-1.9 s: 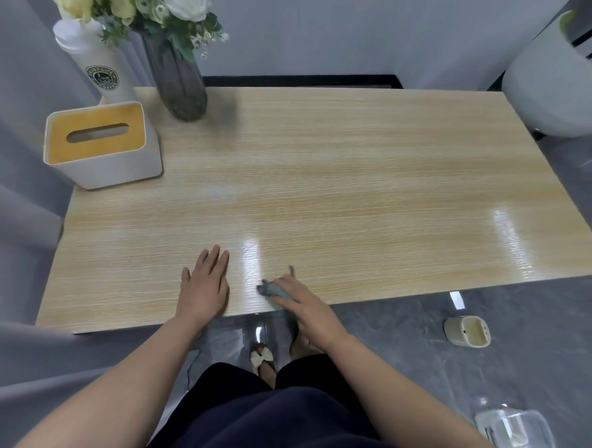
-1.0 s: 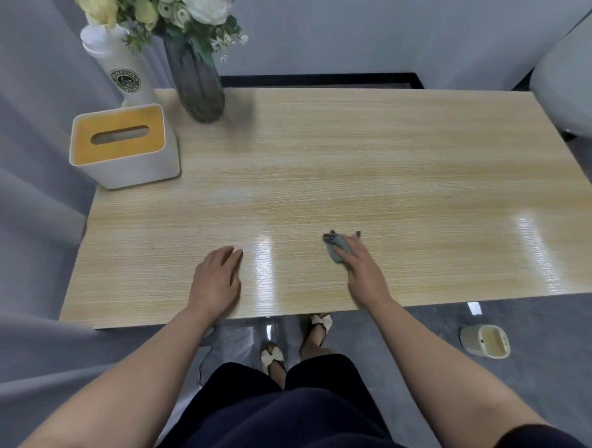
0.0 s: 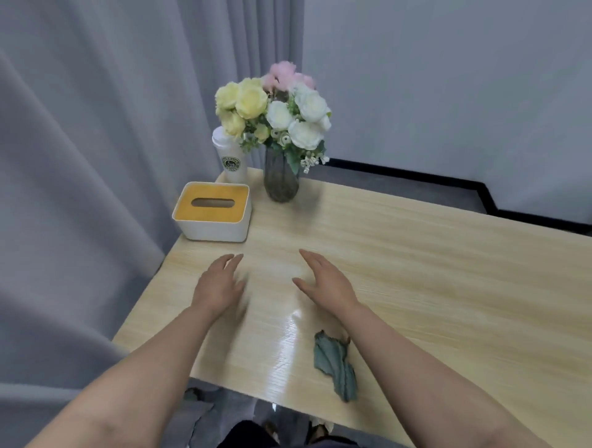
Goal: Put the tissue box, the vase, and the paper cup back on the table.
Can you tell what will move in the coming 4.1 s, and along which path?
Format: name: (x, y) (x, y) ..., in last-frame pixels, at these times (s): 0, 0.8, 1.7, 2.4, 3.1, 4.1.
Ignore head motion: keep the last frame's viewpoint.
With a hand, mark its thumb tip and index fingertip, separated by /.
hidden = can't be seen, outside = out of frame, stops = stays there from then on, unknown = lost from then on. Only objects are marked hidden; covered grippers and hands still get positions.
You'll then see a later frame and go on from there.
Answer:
white tissue box with orange lid: (214, 211) (214, 210) (375, 234) (476, 269) (480, 272) (480, 272)
glass vase with flowers: (281, 168) (281, 168) (281, 168) (281, 168) (281, 168) (383, 187)
left hand: (243, 276)/(238, 251) (199, 235)/(193, 200) (364, 246)/(359, 218) (457, 269)/(452, 239) (286, 206)/(267, 182) (379, 215)/(372, 190)
right hand: (294, 275)/(301, 245) (223, 216)/(238, 194) (392, 245)/(407, 228) (504, 280)/(519, 266) (303, 202)/(319, 188) (369, 202)/(386, 194)

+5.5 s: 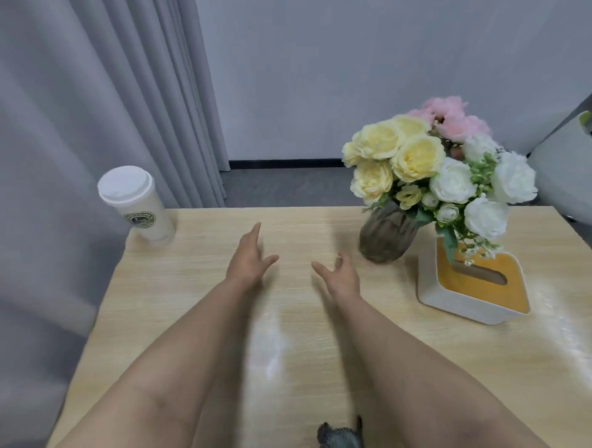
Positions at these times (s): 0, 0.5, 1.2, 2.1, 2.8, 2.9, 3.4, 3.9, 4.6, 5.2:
green rag: (321, 424) (321, 424) (321, 424) (321, 424) (321, 424) (321, 424) (321, 424) (328, 423) (269, 330) (247, 289)
white lidded paper cup: (138, 208) (138, 208) (213, 217) (425, 306) (428, 303) (425, 302) (422, 317) stops
left hand: (278, 256)/(257, 222) (139, 244)/(109, 225) (215, 216)/(200, 184) (473, 330)/(445, 285) (463, 333)/(420, 280) (462, 336)/(419, 282) (375, 409)/(362, 377) (332, 444)/outside (255, 364)/(251, 359) (222, 307)/(216, 289)
right hand: (311, 263)/(337, 252) (138, 207)/(172, 188) (207, 194)/(224, 193) (473, 309)/(477, 295) (481, 306)/(477, 294) (488, 307)/(487, 296) (436, 381)/(430, 377) outside/(348, 417) (297, 355)/(297, 350) (251, 276)/(253, 265)

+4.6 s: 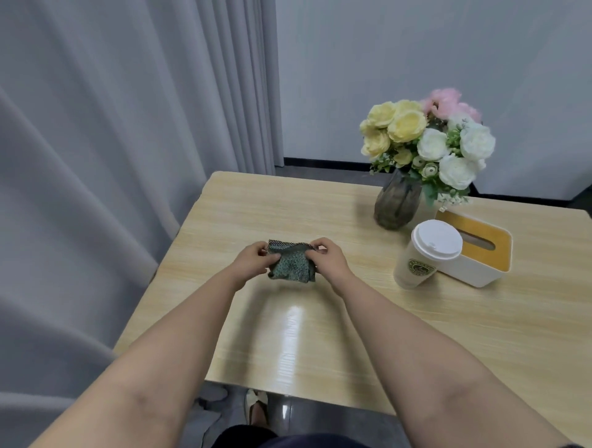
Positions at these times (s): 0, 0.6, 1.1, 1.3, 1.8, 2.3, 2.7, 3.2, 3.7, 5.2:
green rag: (292, 261) (267, 219) (275, 203) (280, 201) (288, 189) (298, 187) (274, 180) (243, 178) (254, 179) (241, 220)
left hand: (278, 256)/(275, 254) (262, 227)/(260, 217) (257, 208)/(253, 201) (241, 209)/(240, 199) (230, 205)/(228, 193) (230, 205)/(229, 193) (230, 206)/(228, 194) (230, 206)/(229, 194) (230, 206)/(229, 194) (218, 239)/(220, 225)
right hand: (306, 256)/(306, 249) (285, 211)/(287, 206) (280, 203)/(292, 190) (265, 215)/(275, 203) (277, 199)/(290, 190) (294, 197)/(302, 189) (276, 191)/(273, 184) (245, 189)/(243, 180) (260, 190)/(262, 180) (242, 233)/(237, 222)

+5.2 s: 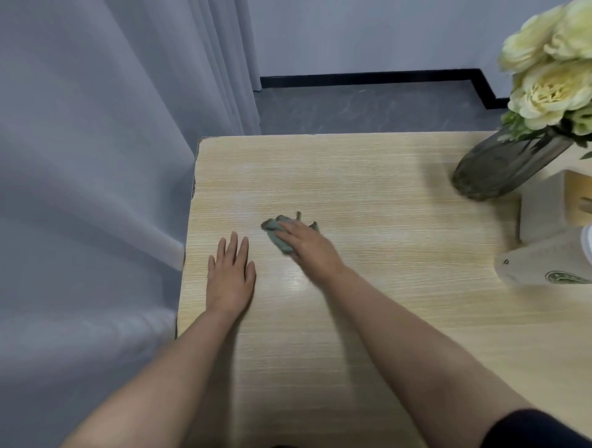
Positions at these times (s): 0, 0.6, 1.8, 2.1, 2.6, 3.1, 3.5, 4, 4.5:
green rag: (283, 233) (352, 214) (326, 273) (316, 279) (366, 245) (365, 258) (313, 283) (286, 314) (359, 290)
left hand: (248, 258)/(242, 233) (263, 253)/(258, 229) (290, 266)/(312, 268) (282, 264)/(284, 242) (271, 277)/(274, 252) (270, 291)/(270, 263) (267, 296)/(269, 268) (268, 299)/(268, 271) (265, 312)/(265, 283)
right hand: (282, 245)/(270, 229) (358, 227)/(360, 222) (336, 283)/(342, 273) (317, 294)/(308, 268) (360, 253)/(369, 240) (362, 269)/(372, 254) (314, 300)/(315, 280) (282, 334)/(281, 314) (366, 312)/(364, 287)

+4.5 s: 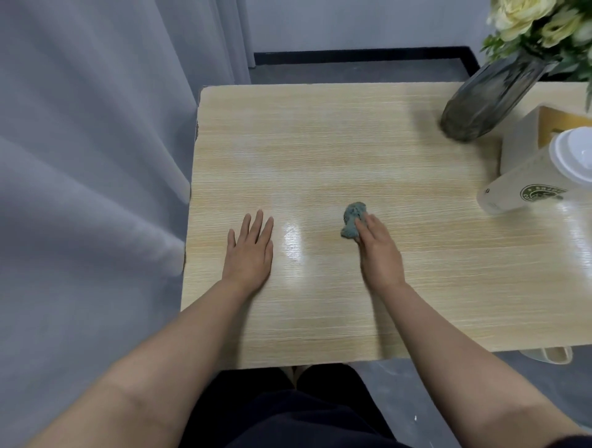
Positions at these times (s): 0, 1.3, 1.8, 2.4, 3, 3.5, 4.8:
green rag: (354, 220) (360, 285) (390, 294) (387, 322) (364, 334) (328, 211) (215, 115)
left hand: (268, 238)/(267, 214) (267, 291)/(264, 264) (264, 307)/(261, 278) (262, 309)/(261, 281) (262, 308)/(261, 281) (251, 241)/(247, 215) (239, 175)/(234, 165)
right hand: (361, 239)/(359, 217) (355, 312)/(341, 290) (383, 320)/(374, 293) (377, 345)/(367, 321) (357, 365)/(340, 343) (332, 217)/(333, 201) (204, 122)/(199, 114)

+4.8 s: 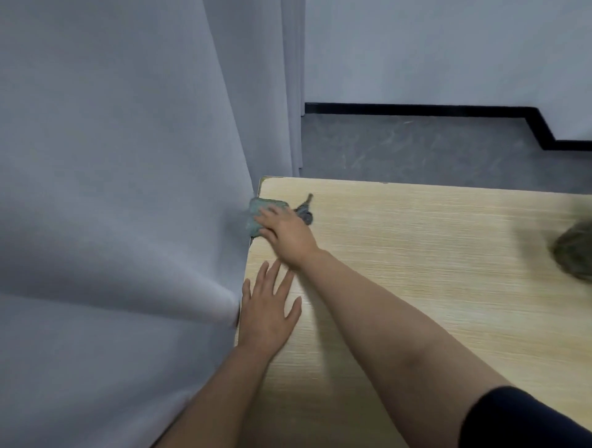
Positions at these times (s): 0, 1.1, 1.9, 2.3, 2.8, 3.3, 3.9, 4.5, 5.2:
green rag: (276, 215) (313, 213) (266, 284) (407, 264) (341, 286) (261, 327) (284, 314) (425, 318) (427, 342)
left hand: (297, 297)/(289, 274) (297, 297)/(288, 266) (282, 365)/(272, 322) (280, 376)/(271, 336) (276, 390)/(268, 349) (273, 397)/(266, 355) (271, 403)/(265, 364) (274, 421)/(267, 378) outside/(263, 421)
right hand: (262, 226)/(257, 212) (308, 224)/(301, 215) (257, 301)/(244, 287) (397, 273)/(398, 260) (336, 305)/(327, 290) (251, 347)/(238, 332) (277, 330)/(267, 330) (420, 331)/(414, 309) (417, 353)/(407, 332)

